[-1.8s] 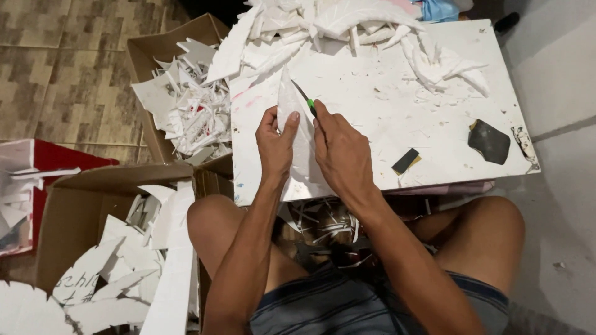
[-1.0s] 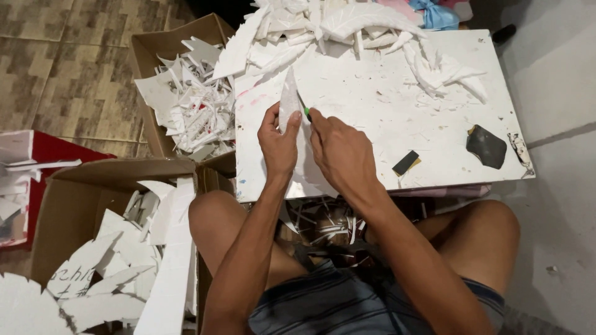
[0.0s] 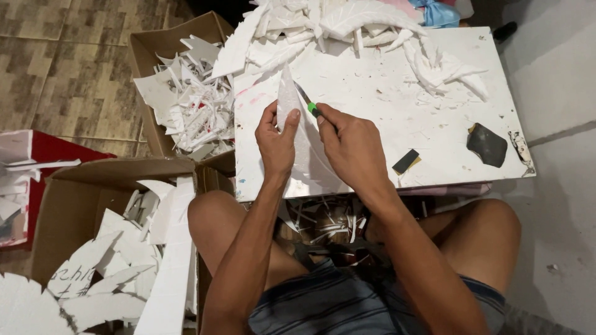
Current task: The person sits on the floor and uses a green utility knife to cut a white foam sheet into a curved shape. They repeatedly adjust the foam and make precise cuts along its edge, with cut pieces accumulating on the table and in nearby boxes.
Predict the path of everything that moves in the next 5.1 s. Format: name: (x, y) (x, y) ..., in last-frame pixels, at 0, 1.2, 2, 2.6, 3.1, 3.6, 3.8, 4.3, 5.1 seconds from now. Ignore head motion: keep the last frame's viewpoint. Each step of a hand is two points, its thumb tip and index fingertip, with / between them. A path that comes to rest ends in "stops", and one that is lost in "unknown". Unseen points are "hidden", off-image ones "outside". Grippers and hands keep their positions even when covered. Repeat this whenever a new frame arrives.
green utility knife: (313, 109) (313, 118) (319, 131) (310, 127) (338, 125) (341, 120) (328, 125) (317, 132) (320, 131)
white leaf-shaped foam piece: (304, 134) (298, 133) (294, 130) (295, 129) (300, 132) (309, 112) (302, 111) (295, 109) (294, 108)
left hand: (295, 111)/(286, 99) (289, 111)/(282, 102) (283, 109)/(276, 101) (286, 111)/(280, 103) (283, 111)/(272, 99) (309, 116)/(300, 112) (306, 113)/(298, 111) (303, 114)/(295, 113) (300, 110)/(293, 110)
right hand: (323, 122)/(317, 110) (322, 132)/(318, 117) (325, 147)/(321, 132) (317, 137)/(314, 124) (338, 138)/(345, 121) (344, 135)/(345, 121) (333, 141)/(332, 125) (321, 151)/(317, 132) (327, 143)/(323, 130)

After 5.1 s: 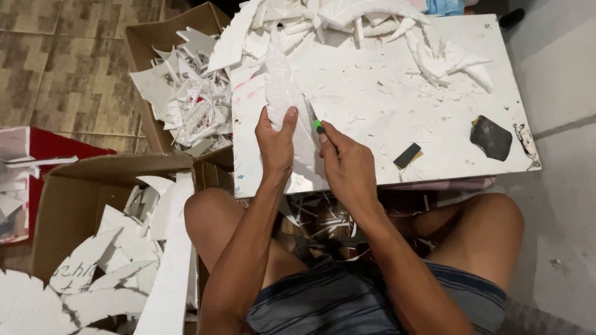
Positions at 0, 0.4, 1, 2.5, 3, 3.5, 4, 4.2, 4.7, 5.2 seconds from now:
green utility knife: (318, 126) (338, 108) (316, 129) (351, 124) (348, 125) (325, 124) (339, 130) (326, 129) (322, 119) (329, 137)
white leaf-shaped foam piece: (291, 102) (288, 107) (287, 100) (289, 107) (296, 87) (294, 87) (282, 90) (280, 89) (278, 89) (274, 88)
left hand: (297, 104)/(289, 104) (287, 105)/(279, 106) (292, 105)/(285, 104) (282, 105)/(274, 102) (310, 118)/(293, 109) (310, 113)/(294, 108) (292, 118)/(276, 109) (291, 121)/(276, 113) (289, 123)/(273, 114) (284, 120)/(268, 112)
right hand: (324, 139)/(320, 125) (344, 122)/(343, 107) (323, 147)/(318, 128) (347, 139)/(354, 121) (349, 138)/(352, 124) (329, 141)/(327, 123) (343, 145)/(342, 129) (333, 144)/(330, 130) (331, 132)/(326, 120) (335, 154)/(332, 138)

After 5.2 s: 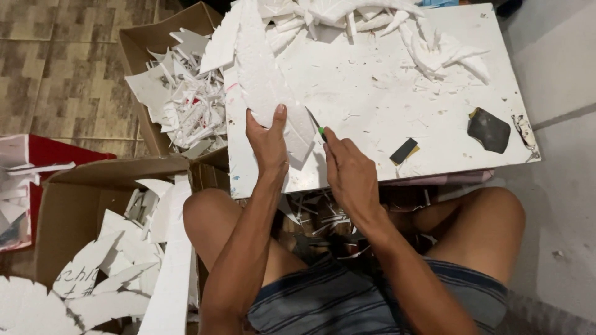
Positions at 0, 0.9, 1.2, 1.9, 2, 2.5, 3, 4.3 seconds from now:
green utility knife: (322, 132) (324, 130) (319, 137) (350, 125) (341, 124) (363, 118) (352, 130) (308, 99)
white leaf-shaped foam piece: (266, 84) (260, 85) (259, 86) (270, 86) (283, 85) (323, 73) (287, 85) (280, 83)
left hand: (278, 116)/(262, 108) (271, 117)/(251, 108) (270, 117)/(250, 108) (282, 122)/(263, 110) (296, 124)/(275, 108) (334, 140)/(326, 126) (303, 111)/(295, 111) (298, 109)/(290, 108)
right hand: (328, 149)/(325, 132) (330, 145)/(327, 130) (328, 148)/(325, 135) (344, 134)/(356, 119) (335, 132)/(350, 119) (355, 127)/(365, 120) (352, 140)/(353, 132) (313, 127)/(312, 97)

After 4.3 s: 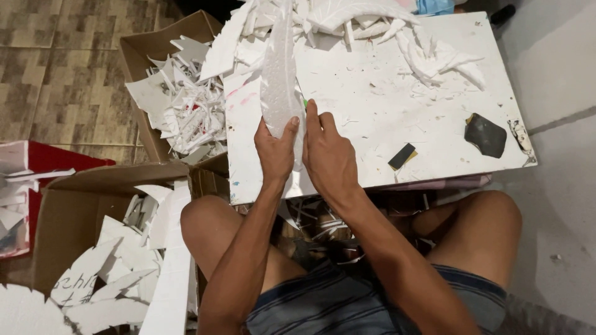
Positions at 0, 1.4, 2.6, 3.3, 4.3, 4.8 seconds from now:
green utility knife: (306, 104) (297, 100) (349, 151) (296, 100) (319, 104) (365, 90)
white leaf-shaped foam piece: (279, 88) (272, 89) (304, 133) (294, 157) (297, 178) (305, 171)
left hand: (297, 114)/(289, 113) (293, 115)/(283, 112) (281, 115)/(274, 105) (277, 116)/(269, 99) (297, 127)/(295, 114) (292, 124)/(286, 110)
right hand: (312, 131)/(311, 102) (304, 127)/(301, 99) (341, 168)/(355, 139) (306, 119)/(297, 96) (349, 108)/(332, 99) (373, 112)/(366, 92)

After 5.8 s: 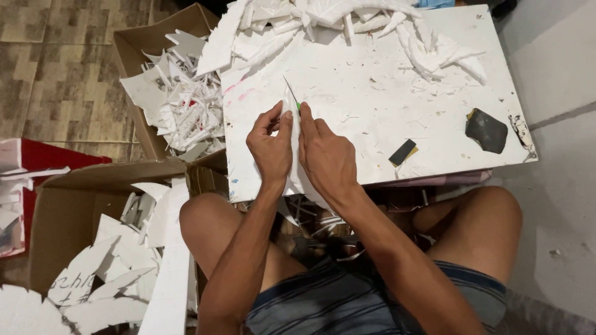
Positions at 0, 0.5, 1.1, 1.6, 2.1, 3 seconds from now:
green utility knife: (299, 107) (297, 109) (297, 111) (301, 110) (311, 122) (335, 98)
white leaf-shaped foam piece: (296, 155) (297, 155) (296, 154) (299, 156) (301, 157) (308, 164)
left hand: (289, 115)/(281, 103) (287, 114)/(279, 102) (288, 115)/(279, 101) (292, 113)/(286, 103) (287, 112)/(282, 100) (303, 122)/(298, 100)
right hand: (304, 130)/(301, 105) (305, 133)/(302, 107) (305, 133)/(302, 108) (307, 132)/(305, 110) (314, 143)/(313, 122) (329, 111)/(333, 97)

